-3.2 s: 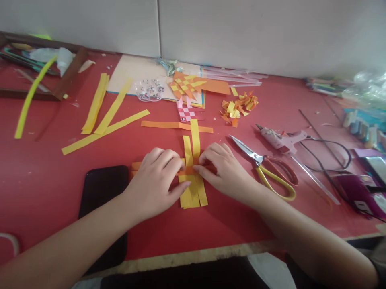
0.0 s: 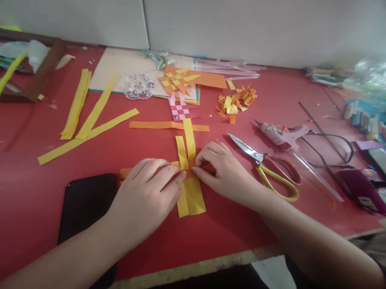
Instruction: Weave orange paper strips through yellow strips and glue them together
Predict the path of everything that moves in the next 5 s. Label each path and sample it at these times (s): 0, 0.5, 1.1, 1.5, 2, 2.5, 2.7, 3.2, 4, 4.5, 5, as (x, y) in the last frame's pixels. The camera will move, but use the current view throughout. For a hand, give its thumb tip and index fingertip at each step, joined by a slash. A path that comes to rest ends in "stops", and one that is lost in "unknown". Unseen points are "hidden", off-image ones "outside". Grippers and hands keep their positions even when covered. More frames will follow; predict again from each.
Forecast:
left hand: (181, 185)/(184, 175) (178, 184)/(185, 175) (177, 184)/(187, 175) (176, 185)/(190, 175) (172, 178)/(179, 172) (170, 175)/(178, 171) (174, 186)/(188, 174) (182, 189)/(190, 177) (180, 188)/(187, 180) (172, 180)/(187, 175) (180, 183)/(187, 177)
right hand: (197, 165)/(201, 169) (196, 166)/(201, 169) (201, 166)/(201, 167) (201, 167)/(202, 169) (198, 167)/(200, 168) (196, 167)/(201, 168) (196, 167)/(201, 169) (200, 167)/(198, 158) (204, 169)/(190, 166) (211, 184)/(191, 174) (197, 181)/(193, 177)

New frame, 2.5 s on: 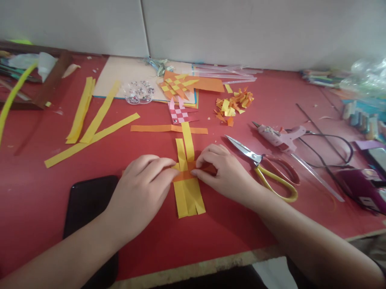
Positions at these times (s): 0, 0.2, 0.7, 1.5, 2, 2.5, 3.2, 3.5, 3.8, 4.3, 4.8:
left hand: (170, 176)/(178, 173) (174, 187)/(187, 176) (182, 190)/(190, 179) (180, 189)/(186, 182) (172, 181)/(186, 176) (180, 184)/(186, 179) (179, 187)/(186, 185) (179, 187)/(186, 184) (179, 187)/(184, 185) (178, 187)/(187, 183) (177, 186)/(185, 186)
right hand: (195, 169)/(200, 170) (196, 169)/(200, 170) (199, 168)/(197, 160) (203, 170)/(189, 167) (210, 185)/(190, 175) (196, 182)/(193, 178) (217, 172)/(209, 171) (219, 176)/(208, 178) (215, 175)/(193, 171) (201, 174)/(208, 168) (203, 180)/(204, 168)

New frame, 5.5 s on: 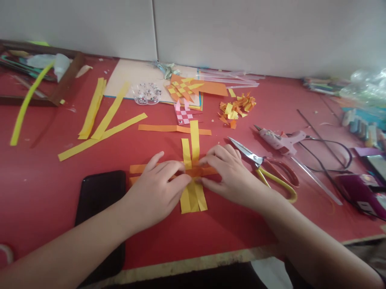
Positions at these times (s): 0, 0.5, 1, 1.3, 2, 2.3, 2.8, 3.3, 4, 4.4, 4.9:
pink hot glue gun: (280, 142) (280, 142) (280, 142) (280, 142) (280, 142) (280, 142) (280, 142) (280, 142) (279, 143) (264, 153) (236, 170)
left hand: (182, 182)/(186, 183) (180, 182)/(189, 183) (178, 184)/(193, 178) (181, 183)/(189, 178) (182, 182)/(190, 176) (182, 182)/(189, 178) stops
right hand: (199, 177)/(200, 167) (195, 184)/(210, 177) (200, 177)/(195, 182) (205, 161)/(202, 139) (220, 192)/(196, 177) (196, 184)/(197, 179) (196, 185)/(196, 177) (197, 192)/(197, 175) (294, 144)/(277, 134) unknown

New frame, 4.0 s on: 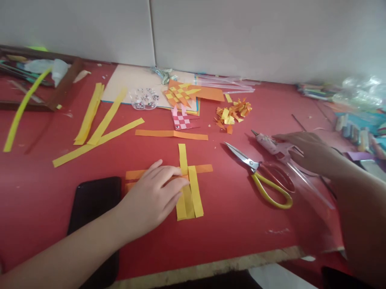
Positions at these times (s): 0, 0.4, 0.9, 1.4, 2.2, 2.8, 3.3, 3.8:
pink hot glue gun: (275, 148) (260, 158) (232, 176) (230, 172) (226, 170) (216, 168) (269, 137) (267, 148)

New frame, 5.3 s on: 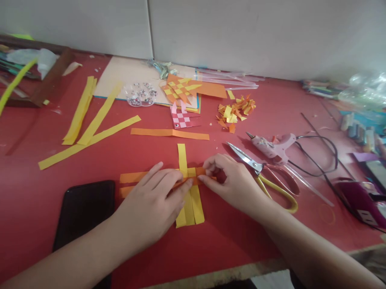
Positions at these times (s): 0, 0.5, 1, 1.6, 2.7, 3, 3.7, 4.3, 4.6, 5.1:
left hand: (179, 196)/(192, 182) (179, 198)/(189, 186) (182, 197)/(185, 189) (181, 198)/(184, 187) (175, 185)/(178, 172) (178, 189)/(180, 174) (182, 203)/(179, 196) (181, 202)/(179, 196) (180, 201)/(176, 197) (179, 200)/(179, 195)
right hand: (204, 176)/(206, 172) (199, 194)/(193, 190) (197, 194)/(194, 191) (196, 198)/(192, 186) (201, 187)/(191, 185) (202, 174)/(210, 176) (190, 178)/(182, 157) (196, 185)/(193, 161) (196, 190)/(192, 163) (197, 190)/(187, 190)

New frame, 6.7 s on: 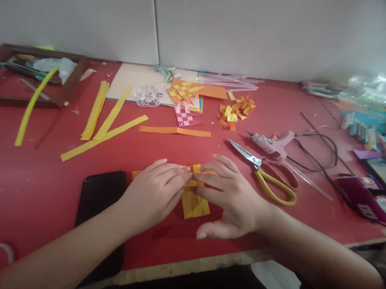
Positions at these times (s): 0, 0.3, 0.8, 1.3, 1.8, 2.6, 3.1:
pink hot glue gun: (271, 144) (271, 144) (271, 144) (271, 144) (271, 144) (265, 147) (252, 177)
left hand: (183, 187)/(192, 177) (183, 188)/(190, 174) (183, 188)/(190, 173) (182, 186)/(186, 182) (180, 185)/(186, 177) (181, 187)/(189, 173) (181, 186)/(189, 170)
right hand: (194, 238)/(195, 196) (199, 190)/(197, 191) (200, 189)/(198, 180) (195, 189)/(195, 171) (195, 174)/(189, 162) (279, 142)/(266, 139) (252, 184)/(243, 175)

